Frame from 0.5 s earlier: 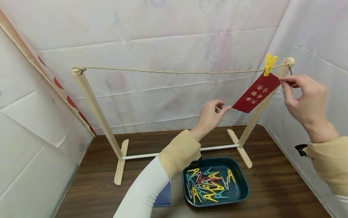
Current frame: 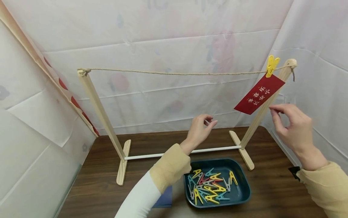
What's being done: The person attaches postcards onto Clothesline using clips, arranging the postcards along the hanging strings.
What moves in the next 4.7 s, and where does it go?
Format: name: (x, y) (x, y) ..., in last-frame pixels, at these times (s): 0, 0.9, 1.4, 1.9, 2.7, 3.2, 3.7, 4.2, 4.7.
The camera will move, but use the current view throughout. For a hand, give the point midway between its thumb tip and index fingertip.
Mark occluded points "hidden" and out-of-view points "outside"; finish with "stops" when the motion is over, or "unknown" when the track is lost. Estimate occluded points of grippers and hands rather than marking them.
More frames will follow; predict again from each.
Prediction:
left hand: (212, 120) (197, 144) (192, 154) (190, 158) (188, 162) stops
right hand: (268, 109) (236, 145) (219, 159) (211, 165) (208, 170) (208, 172) (209, 174) stops

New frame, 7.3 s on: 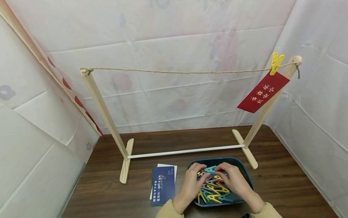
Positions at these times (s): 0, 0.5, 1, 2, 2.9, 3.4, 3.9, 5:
light blue clothespin: (210, 171) (210, 171) (209, 171) (209, 174) (211, 179) (214, 181) stops
left hand: (204, 171) (205, 173) (202, 172) (201, 176) (197, 179) (182, 177) (167, 179) (155, 189)
right hand: (211, 174) (210, 175) (211, 173) (209, 173) (212, 177) (215, 180) stops

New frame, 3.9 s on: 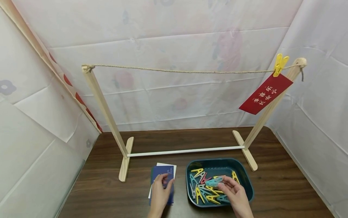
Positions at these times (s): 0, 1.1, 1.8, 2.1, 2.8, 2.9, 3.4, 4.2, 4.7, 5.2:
dark blue postcard: (162, 184) (162, 184) (162, 184) (161, 183) (161, 183) (161, 182) (163, 178) (174, 166) (186, 154) (195, 143)
light blue clothespin: (214, 182) (214, 182) (215, 183) (216, 183) (219, 177) (219, 176) (223, 166) (233, 146) (235, 132) (240, 115)
left hand: (166, 179) (154, 189) (151, 187) (148, 185) (148, 181) (148, 180) (150, 178) (159, 168) (171, 158) (180, 146)
right hand: (216, 181) (216, 182) (216, 181) (218, 182) (220, 177) (221, 175) (225, 167) (233, 146) (234, 133) (239, 115)

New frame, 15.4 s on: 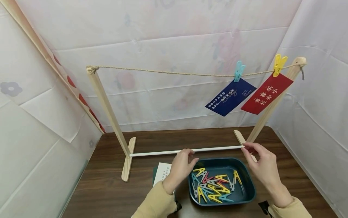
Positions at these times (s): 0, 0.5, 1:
left hand: (192, 157) (190, 164) (186, 166)
right hand: (240, 148) (234, 159) (227, 167)

